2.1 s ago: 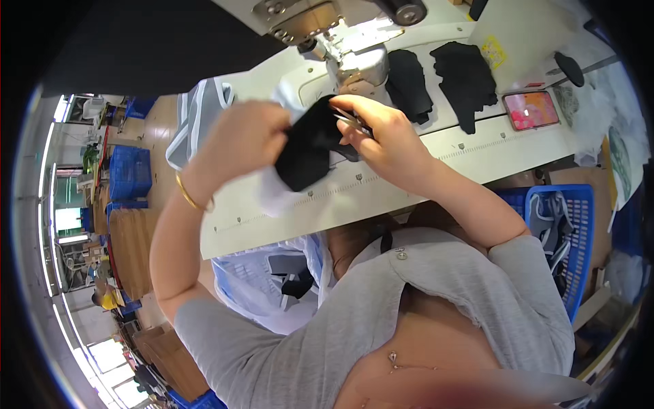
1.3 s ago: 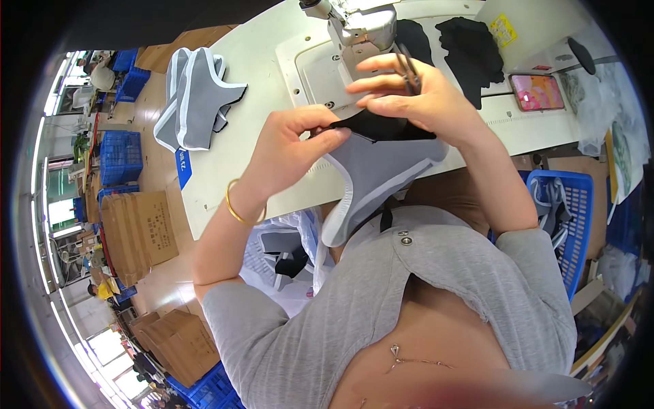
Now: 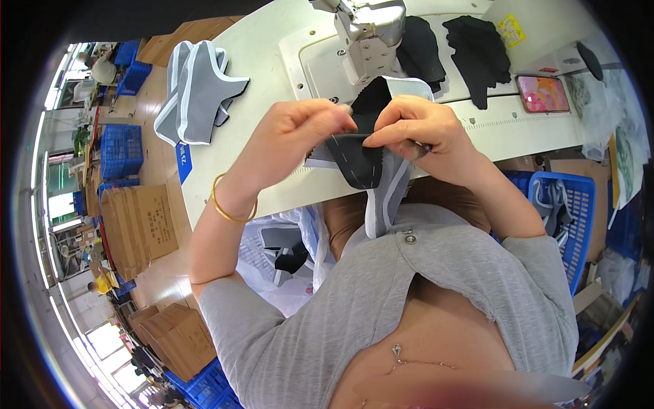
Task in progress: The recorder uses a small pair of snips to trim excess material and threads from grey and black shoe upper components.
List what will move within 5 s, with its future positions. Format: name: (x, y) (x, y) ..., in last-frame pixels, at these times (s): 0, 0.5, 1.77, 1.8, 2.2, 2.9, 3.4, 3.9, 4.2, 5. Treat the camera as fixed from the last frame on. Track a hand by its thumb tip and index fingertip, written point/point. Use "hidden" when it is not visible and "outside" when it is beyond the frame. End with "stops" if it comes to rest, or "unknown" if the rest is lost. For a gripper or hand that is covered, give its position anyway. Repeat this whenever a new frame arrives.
small metal thread snips: (414, 146) (406, 137) (418, 63) (419, 59) (418, 41) (414, 56) (413, 45) (409, 45) (414, 45) (417, 38)
grey shoe upper with white trim and black lining: (380, 158) (382, 164) (349, 127) (348, 123) (347, 108) (369, 112) (375, 99) (366, 89) stops
left hand: (337, 120)/(348, 118) (354, 151)/(349, 145) (330, 36)/(328, 27) (330, 28)/(328, 20) (331, 23)/(328, 12) (362, 95)/(364, 53) (358, 80)/(356, 45) (344, 44)/(343, 22) (345, 31)/(356, 23) (346, 58)/(350, 30)
right hand: (397, 144)/(374, 145) (383, 142)/(376, 129) (383, 70)/(387, 76) (383, 62)/(386, 71) (382, 46)/(381, 53) (379, 55)/(385, 67) (382, 46)/(392, 61) (375, 46)/(379, 47) (382, 47)/(398, 60) (381, 40)/(389, 54)

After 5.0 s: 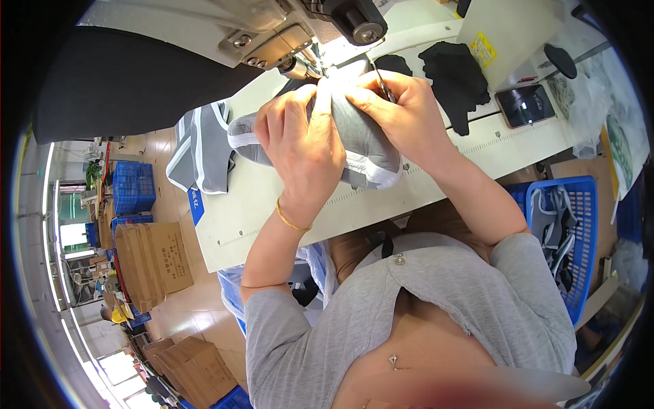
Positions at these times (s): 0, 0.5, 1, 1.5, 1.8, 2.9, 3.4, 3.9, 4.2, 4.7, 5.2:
small metal thread snips: (384, 86) (389, 101) (363, 197) (386, 148) (399, 124) (416, 180) (405, 172) (398, 183) (398, 182) (389, 142) (385, 86)
grey shoe upper with white trim and black lining: (345, 138) (320, 130) (304, 201) (354, 208) (357, 202) (357, 214) (362, 213) (364, 215) (362, 215) (303, 179) (297, 118)
left hand: (325, 114)/(324, 89) (327, 149)/(287, 137) (272, 181)/(283, 178) (370, 211)/(360, 201) (364, 181)/(352, 191) (368, 187)/(368, 186) (374, 190)/(370, 187) (370, 190)/(364, 185) (366, 197)/(358, 193) (314, 139)/(316, 132) (299, 69)/(308, 62)
right hand: (351, 94)/(362, 104) (358, 102)/(372, 114) (364, 224)/(348, 197) (369, 173)/(365, 169) (376, 140)/(376, 152) (398, 188)/(382, 188) (388, 177)/(386, 170) (400, 184)/(397, 175) (402, 183)/(398, 174) (360, 150)/(362, 149) (353, 91)/(351, 103)

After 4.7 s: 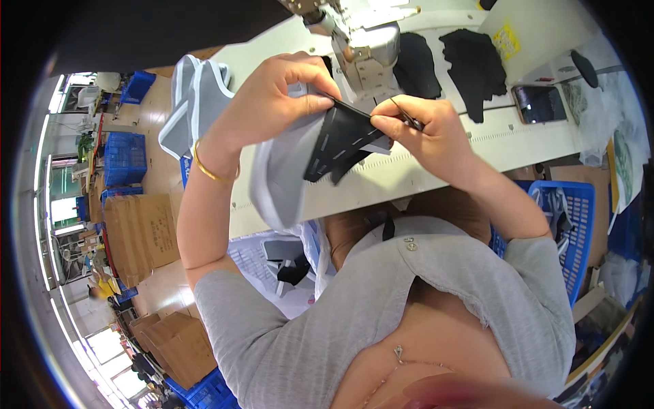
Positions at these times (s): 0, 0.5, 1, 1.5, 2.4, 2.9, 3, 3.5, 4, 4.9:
small metal thread snips: (409, 117) (412, 58) (412, 64) (402, 62) (385, 63) (371, 68) (370, 68) (391, 92) (395, 124) (380, 136)
grey shoe upper with white trim and black lining: (312, 148) (313, 77) (323, 57) (331, 49) (326, 33) (313, 27) (314, 28) (303, 32) (266, 51) (355, 195)
left hand: (328, 105)/(330, 98) (315, 33)/(324, 27) (243, 135)/(244, 118) (238, 42)/(229, 26) (334, 77)/(342, 52) (324, 77)/(337, 50) (323, 75)/(337, 47) (325, 75)/(321, 41) (234, 51)/(230, 45) (340, 132)/(349, 138)
right hand: (378, 122)/(378, 121) (377, 59)/(373, 71) (377, 65)/(369, 72) (370, 63)/(369, 79) (354, 70)/(345, 79) (347, 79)/(328, 79) (346, 79)/(326, 78) (366, 89)/(345, 82) (370, 122)/(354, 129) (373, 151)/(384, 131)

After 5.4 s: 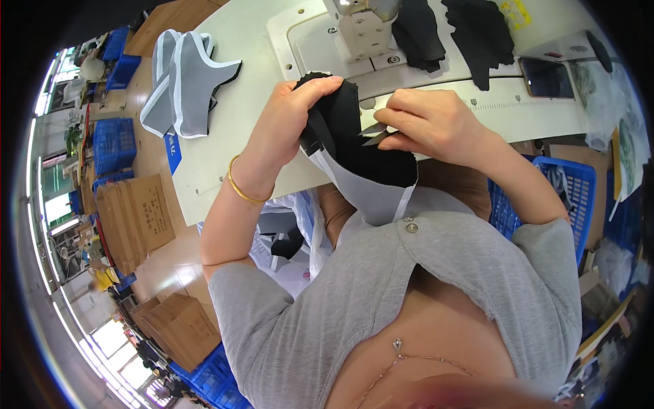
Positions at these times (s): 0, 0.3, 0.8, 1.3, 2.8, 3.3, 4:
small metal thread snips: (378, 133) (379, 111) (383, 67) (352, 85) (374, 98) (407, 140) (387, 101)
grey shoe upper with white trim and black lining: (358, 153) (362, 154) (371, 137) (362, 117) (265, 247) (281, 242) (281, 242)
grey shoe upper with white trim and black lining: (201, 82) (201, 82) (201, 82) (201, 82) hidden (182, 87) (333, 154)
left hand: (336, 80)/(347, 95) (341, 84)/(353, 92) (334, 112)/(318, 100) (325, 100)/(318, 85) (233, 246)/(229, 238) (230, 75)/(227, 68) (310, 128)/(322, 113)
right hand: (384, 144)/(389, 119) (379, 135)/(389, 114) (365, 83)/(374, 96) (355, 101)/(361, 73) (367, 112)/(357, 90) (381, 138)/(379, 130) (366, 124)/(362, 118)

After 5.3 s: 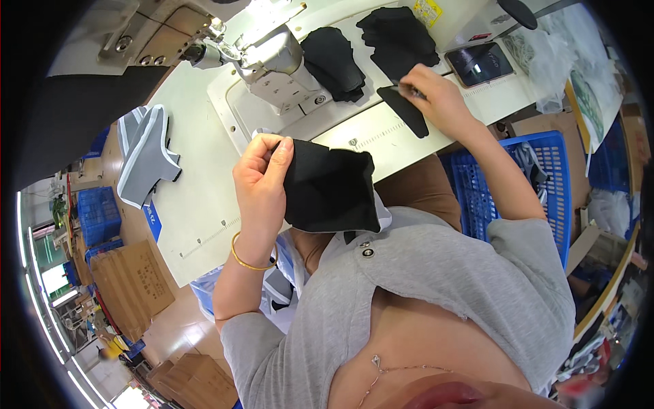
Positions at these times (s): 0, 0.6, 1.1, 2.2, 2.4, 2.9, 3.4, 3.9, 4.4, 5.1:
small metal thread snips: (411, 91) (344, 152) (327, 138) (335, 141) (322, 110) (299, 57) (296, 59) (298, 64) (317, 106) (316, 110)
grey shoe upper with white trim and black lining: (329, 189) (336, 210) (331, 200) (319, 200) (284, 187) (263, 141) (260, 140) (273, 147) (268, 159) (269, 156)
black fabric piece: (406, 110) (316, 196) (310, 182) (300, 177) (260, 147) (237, 99) (235, 97) (243, 82) (232, 87) (231, 84)
left hand: (287, 141)/(292, 149) (283, 149)/(295, 146) (278, 159)/(295, 150) (279, 149)/(283, 143) (254, 110)/(255, 108) (230, 61)/(228, 54) (233, 59)/(226, 50) (252, 121)/(254, 93) (248, 118)/(256, 94) (254, 110)/(253, 100)
right hand: (407, 100)/(405, 89) (329, 171)/(339, 173) (313, 156)/(323, 158) (323, 151)/(324, 138) (296, 134)/(304, 131) (273, 77)/(291, 82) (271, 82)/(293, 85) (273, 88)/(284, 89) (296, 126)/(286, 111) (294, 126)/(300, 124)

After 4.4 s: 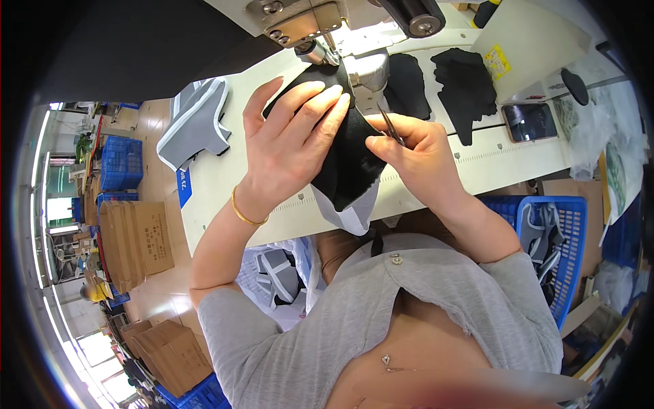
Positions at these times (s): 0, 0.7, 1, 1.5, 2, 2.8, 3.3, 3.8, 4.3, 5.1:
small metal thread snips: (391, 128) (391, 132) (387, 136) (384, 113) (381, 80) (386, 81) (378, 133) (426, 175) (396, 161) (429, 63)
grey shoe upper with white trim and black lining: (342, 164) (345, 162) (342, 165) (339, 150) (338, 130) (331, 123) (316, 132) (339, 195) (349, 191) (351, 176)
black fabric piece: (322, 87) (323, 84) (318, 85) (312, 71) (296, 68) (307, 82) (304, 93) (347, 171) (347, 176) (350, 158)
left hand: (327, 120)/(343, 101) (336, 114)/(340, 105) (333, 116)/(341, 109) (329, 107)/(337, 90) (322, 96)/(330, 72) (280, 78)/(271, 74) (310, 107)/(291, 81) (345, 189)/(345, 164) (321, 167)/(324, 173) (318, 153)/(319, 159)
right hand: (370, 140)/(361, 124) (369, 141)/(372, 139) (367, 143)/(361, 130) (365, 122)/(377, 131) (360, 94)/(355, 88) (367, 88)/(376, 95) (347, 132)/(352, 80) (387, 172)/(391, 124) (373, 160)/(387, 158) (415, 73)/(417, 68)

